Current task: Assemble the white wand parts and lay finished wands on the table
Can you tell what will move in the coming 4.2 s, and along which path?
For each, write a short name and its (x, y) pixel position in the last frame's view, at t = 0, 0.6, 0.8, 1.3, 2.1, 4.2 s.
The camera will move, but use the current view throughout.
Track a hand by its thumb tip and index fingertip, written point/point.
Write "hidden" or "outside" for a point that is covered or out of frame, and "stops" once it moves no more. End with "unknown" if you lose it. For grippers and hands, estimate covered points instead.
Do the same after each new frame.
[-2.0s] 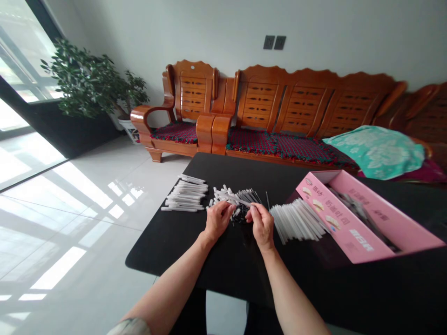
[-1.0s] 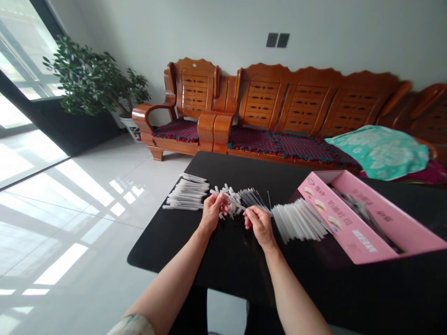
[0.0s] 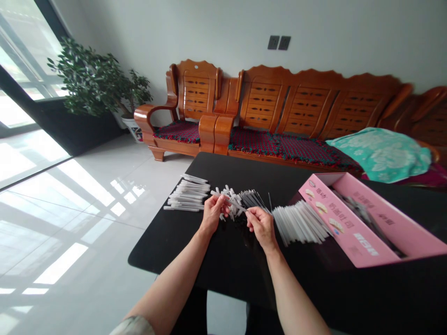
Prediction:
white translucent wand tube: (230, 202) (230, 202) (230, 202) (230, 202) (230, 203) (205, 192)
left hand: (225, 195)/(229, 199) (225, 195)/(229, 199) (225, 195)/(229, 199) (225, 196)/(229, 199) (225, 195)/(228, 200) (206, 189)/(210, 193)
right hand: (247, 212)/(246, 214) (247, 211)/(246, 212) (247, 211)/(245, 213) (246, 212)/(246, 212) (246, 212)/(246, 215) (273, 208)/(270, 209)

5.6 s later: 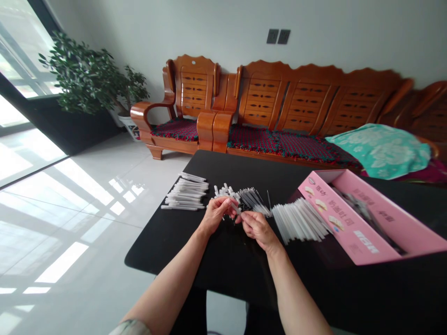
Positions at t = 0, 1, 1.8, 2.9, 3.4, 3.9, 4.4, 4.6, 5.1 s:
white translucent wand tube: (237, 209) (235, 211) (286, 208) hidden hidden hidden hidden hidden hidden
left hand: (231, 200)/(238, 204) (230, 199)/(235, 206) (223, 195)/(226, 196) (234, 202)/(236, 198) (228, 199)/(231, 193) (236, 209)/(237, 197) (239, 212)/(245, 204) (238, 211)/(243, 203) (196, 194)/(199, 194)
right hand: (243, 212)/(237, 222) (240, 212)/(234, 222) (288, 211)/(287, 211) (265, 207)/(264, 209) stops

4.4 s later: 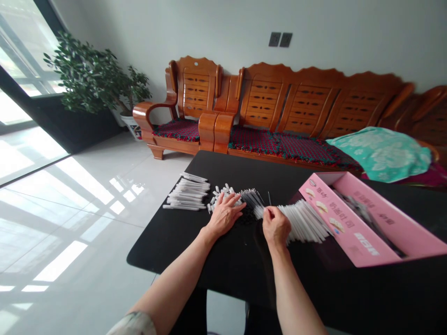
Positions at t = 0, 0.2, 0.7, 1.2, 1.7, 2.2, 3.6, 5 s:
white translucent wand tube: hidden hidden hidden (193, 197) (193, 197) (206, 198) (231, 204) (231, 206)
left hand: (240, 213)/(246, 204) (239, 211)/(244, 204) (198, 194)/(201, 194) (198, 197)/(202, 195) (202, 200)/(205, 199) (225, 201)/(227, 201) (226, 196)/(229, 200) (227, 196)/(229, 201)
right hand: (267, 210)/(265, 210) (267, 209)/(265, 210) (266, 210)/(264, 210) (265, 210)/(264, 210) (265, 210)/(263, 210) (257, 209)/(254, 210) (248, 210)/(245, 217) (245, 213)/(245, 218)

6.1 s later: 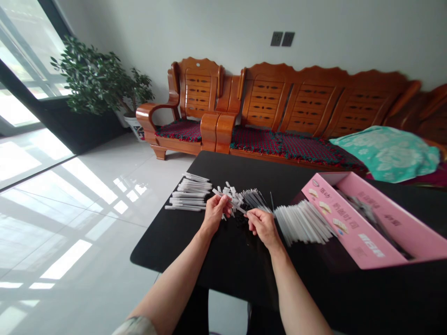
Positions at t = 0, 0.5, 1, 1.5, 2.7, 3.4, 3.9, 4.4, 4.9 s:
white translucent wand tube: (233, 206) (233, 206) (232, 205) (215, 194) (213, 194) (240, 213) (238, 211) (239, 213) (291, 206)
left hand: (228, 195)/(230, 200) (228, 196)/(231, 200) (228, 196)/(230, 200) (221, 192)/(224, 197) (220, 192)/(224, 195) (238, 204)/(241, 205) (233, 199)/(236, 202) (225, 194)/(227, 197) (237, 205)/(234, 203)
right hand: (248, 213)/(246, 217) (247, 213)/(246, 215) (248, 212)/(245, 217) (249, 212)/(250, 214) (270, 210)/(269, 209) (245, 215)/(238, 222) (241, 214)/(238, 222) (242, 215)/(239, 222) (293, 210)/(291, 208)

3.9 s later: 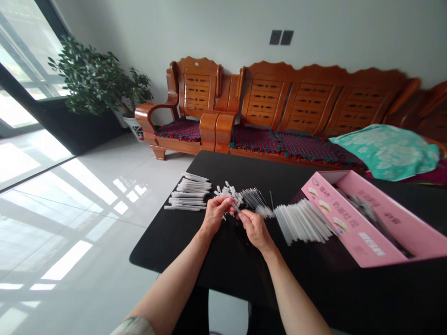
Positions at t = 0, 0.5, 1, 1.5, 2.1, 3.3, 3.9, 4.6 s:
white translucent wand tube: (237, 210) (238, 212) (290, 205) (298, 213) hidden hidden hidden hidden
white translucent wand tube: (182, 207) (182, 207) (182, 207) (182, 207) (181, 208) (238, 195) (233, 205) (233, 205)
left hand: (231, 199)/(235, 202) (223, 194)/(226, 197) (236, 205)/(233, 203) (238, 208)/(239, 206) (198, 202)/(200, 203) (233, 199)/(233, 201) (230, 194)/(232, 200) (230, 194)/(231, 200)
right hand: (240, 213)/(237, 222) (241, 214)/(239, 222) (292, 209)/(290, 207) (296, 212)/(296, 209) (276, 207)/(274, 208) (253, 210)/(250, 211) (246, 212)/(243, 214) (245, 212)/(243, 215)

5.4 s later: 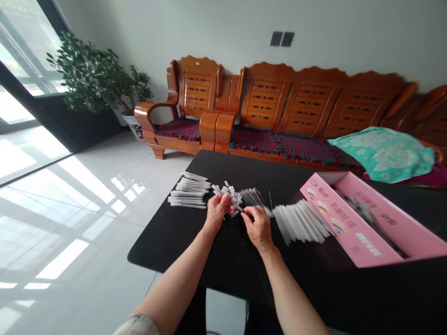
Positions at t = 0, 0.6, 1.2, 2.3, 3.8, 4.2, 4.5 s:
white translucent wand tube: (233, 205) (233, 205) (232, 204) (215, 192) (236, 204) (239, 210) (237, 210)
left hand: (229, 193)/(231, 199) (229, 193)/(231, 200) (229, 193)/(230, 199) (223, 191)/(225, 197) (237, 201)/(239, 196) (238, 202)/(240, 204) (234, 199)/(236, 202)
right hand: (243, 212)/(244, 213) (243, 212)/(243, 214) (244, 212)/(242, 213) (247, 210)/(247, 210) (246, 212)/(242, 216) (245, 213)/(238, 221) (241, 212)/(237, 220)

